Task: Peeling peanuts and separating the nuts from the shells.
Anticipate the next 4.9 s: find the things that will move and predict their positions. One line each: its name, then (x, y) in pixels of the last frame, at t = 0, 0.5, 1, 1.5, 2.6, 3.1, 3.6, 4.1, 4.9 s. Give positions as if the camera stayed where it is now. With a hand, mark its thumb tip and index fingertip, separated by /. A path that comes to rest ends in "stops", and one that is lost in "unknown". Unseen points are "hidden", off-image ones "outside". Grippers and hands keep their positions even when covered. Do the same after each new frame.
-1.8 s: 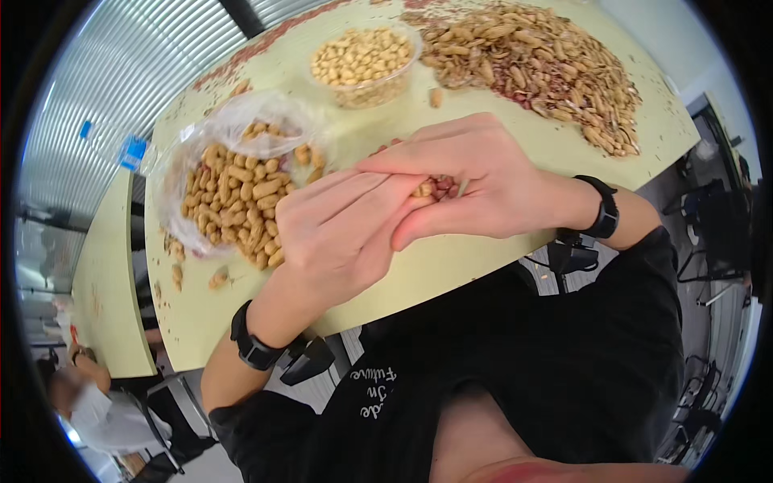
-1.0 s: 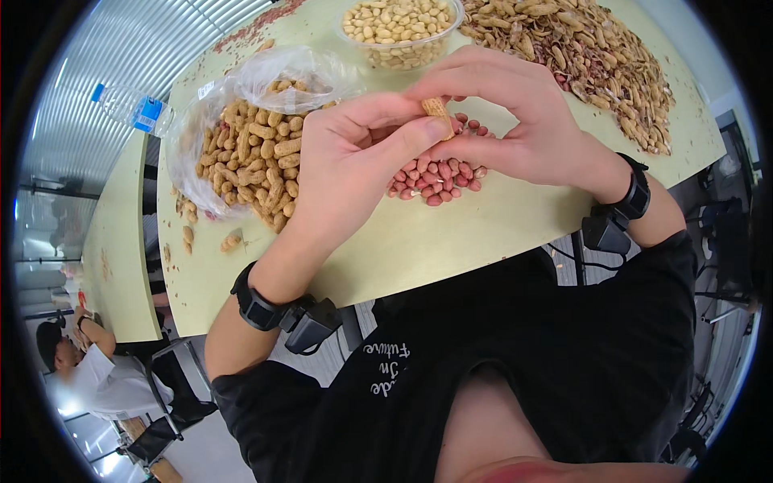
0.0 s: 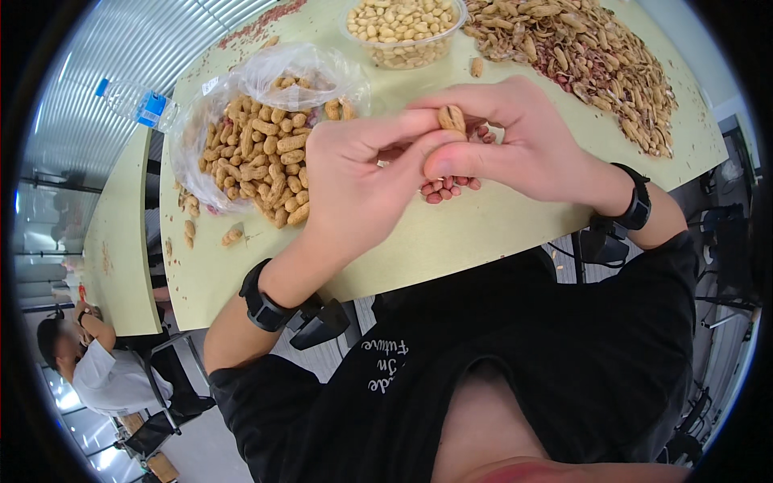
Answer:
tan peanut pod: (452, 120) (444, 112) (458, 126) (442, 112) (462, 128) (435, 109) (433, 99) (429, 105) (439, 117)
left hand: (448, 133)/(458, 129) (441, 130)/(451, 118) (448, 140)/(465, 138) (438, 130)/(451, 121) (452, 148)/(459, 146) (427, 122)/(464, 115) (433, 113)/(438, 93) (431, 124)/(433, 101) (441, 138)/(445, 122)
right hand: (432, 169)/(410, 132) (443, 148)/(415, 93) (436, 176)/(452, 163) (438, 142)/(413, 81) (437, 178)/(437, 161) (453, 141)/(423, 76) (463, 118)/(431, 76) (456, 119)/(427, 81) (453, 117)/(446, 108)

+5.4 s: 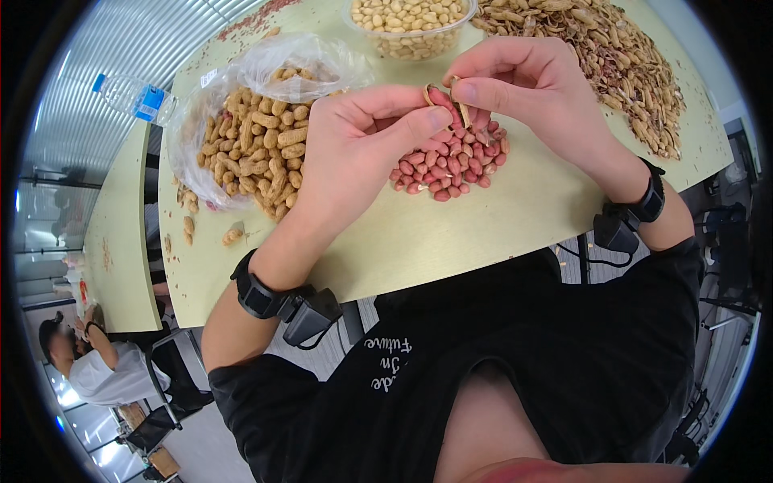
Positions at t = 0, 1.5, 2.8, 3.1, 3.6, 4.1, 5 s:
tan peanut pod: (446, 107) (410, 93) (428, 116) (428, 114) (428, 117) (435, 125) (426, 117)
left hand: (438, 114)/(447, 104) (415, 100)/(414, 77) (430, 123)/(434, 99) (432, 121)/(436, 98) (433, 123)/(433, 98) (434, 135)/(436, 107) (435, 125)/(420, 95)
right hand: (463, 89)/(452, 83) (484, 32)/(479, 19) (459, 121)/(458, 106) (465, 121)/(460, 112) (462, 118)/(458, 107) (462, 121)/(461, 112) (463, 120)/(443, 110)

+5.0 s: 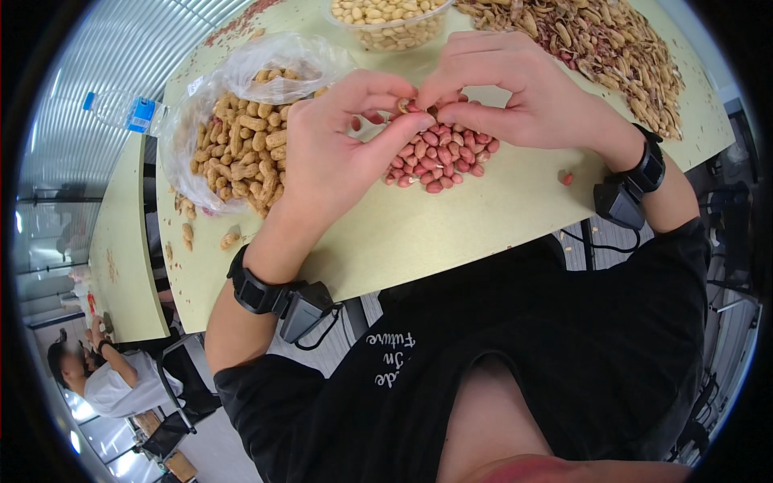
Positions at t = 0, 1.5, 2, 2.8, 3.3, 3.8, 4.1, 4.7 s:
tan peanut pod: (413, 107) (470, 25) hidden hidden hidden hidden hidden hidden
red peanut kernel: (566, 179) (566, 179) (566, 179) (513, 152) (303, 190) hidden hidden hidden
left hand: (422, 115)/(405, 85) (432, 120)/(422, 90) (481, 271)/(450, 256) (487, 299)/(472, 284) (484, 290)/(480, 277) (485, 284)/(477, 273) (480, 287)/(476, 276) (477, 289)/(480, 279)
right hand: (451, 108)/(429, 99) (482, 40)/(474, 22) outside (543, 149)/(540, 137) (369, 158)/(347, 145) (335, 200)/(307, 203) (312, 192)/(281, 203) (251, 94)/(230, 106)

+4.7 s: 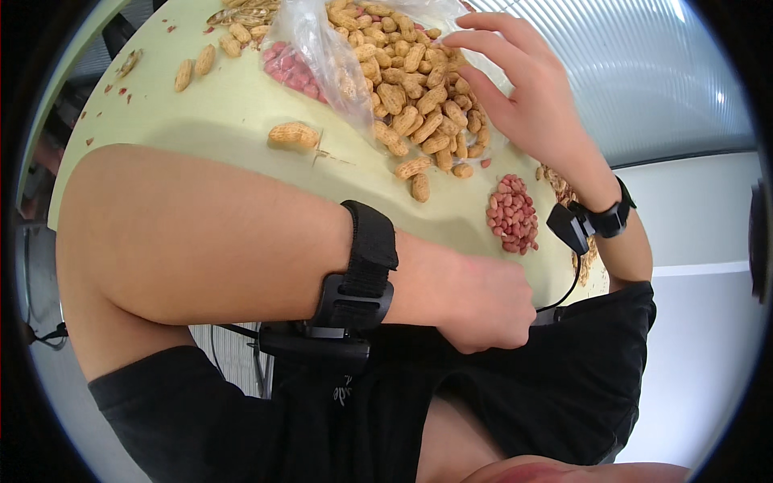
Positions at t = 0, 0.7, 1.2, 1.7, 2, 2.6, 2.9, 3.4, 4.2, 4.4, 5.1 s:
tan peanut pod: (292, 136) (292, 136) (304, 145) (405, 110) (479, 95) (558, 174) (549, 177) (545, 184) (548, 193) (551, 202) (543, 206)
left hand: (480, 330)/(481, 322) (484, 324)/(481, 318) (481, 327)/(482, 320) (488, 329)/(492, 320) (481, 329)/(485, 318) (472, 342)/(472, 330) (488, 323)/(492, 311) (543, 190)/(551, 176) (541, 193)/(549, 174) (541, 203)/(546, 186) (538, 202)/(542, 189)
right hand: (471, 60)/(458, 44) (416, 156)/(405, 148) (334, 146)/(334, 127) (429, 68)/(429, 45) (487, 101)/(508, 88) (544, 181)/(558, 164) (546, 189)/(557, 179) (555, 198)/(538, 188) (547, 208)/(564, 185) (545, 214)/(563, 200) (531, 219)/(556, 194)

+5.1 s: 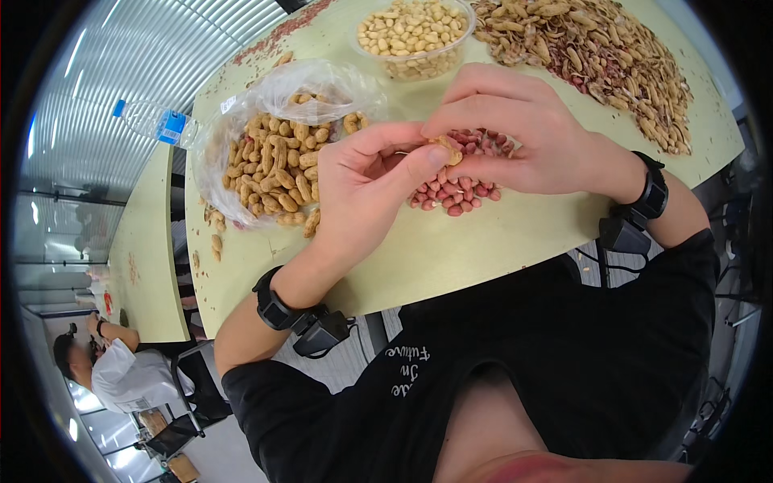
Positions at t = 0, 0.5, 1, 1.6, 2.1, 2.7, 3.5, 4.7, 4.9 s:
tan peanut pod: (447, 150) (460, 156) (473, 172) (452, 148) (447, 146) (474, 173) (459, 148) stops
left hand: (435, 153)/(443, 126) (455, 167)/(459, 146) (458, 178)/(464, 161) (429, 135)/(456, 113) (451, 162)/(456, 148) (459, 180)/(464, 158) (456, 166)/(464, 163) (459, 166)/(475, 157) (460, 175)/(477, 163)
right hand: (458, 168)/(435, 131) (455, 188)/(430, 140) (459, 214)/(430, 148) (464, 159)/(443, 117) (457, 182)/(428, 123) (460, 218)/(425, 146) (458, 198)/(433, 148) (473, 181)/(446, 127) (476, 189)/(448, 126)

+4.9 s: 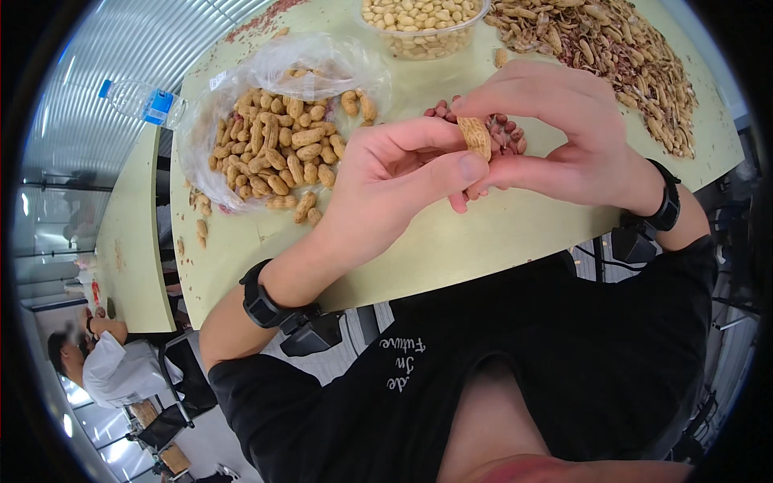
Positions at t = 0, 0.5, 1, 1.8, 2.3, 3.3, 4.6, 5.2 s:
tan peanut pod: (475, 136) (491, 151) (467, 123) (465, 128) (468, 128) (453, 106) (455, 103) (454, 113)
left hand: (473, 161)/(489, 150) (469, 167)/(483, 158) (469, 150)/(481, 151) (455, 149)/(454, 146) (461, 152)/(465, 143) (434, 121)/(444, 104) (437, 125)/(427, 110) (444, 133)/(440, 110)
right hand: (487, 177)/(464, 107) (473, 215)/(437, 131) (471, 166)/(447, 113) (484, 142)/(471, 123) (483, 143)/(468, 125) (485, 126)/(464, 96) (491, 108)/(472, 90) (477, 109)/(470, 98)

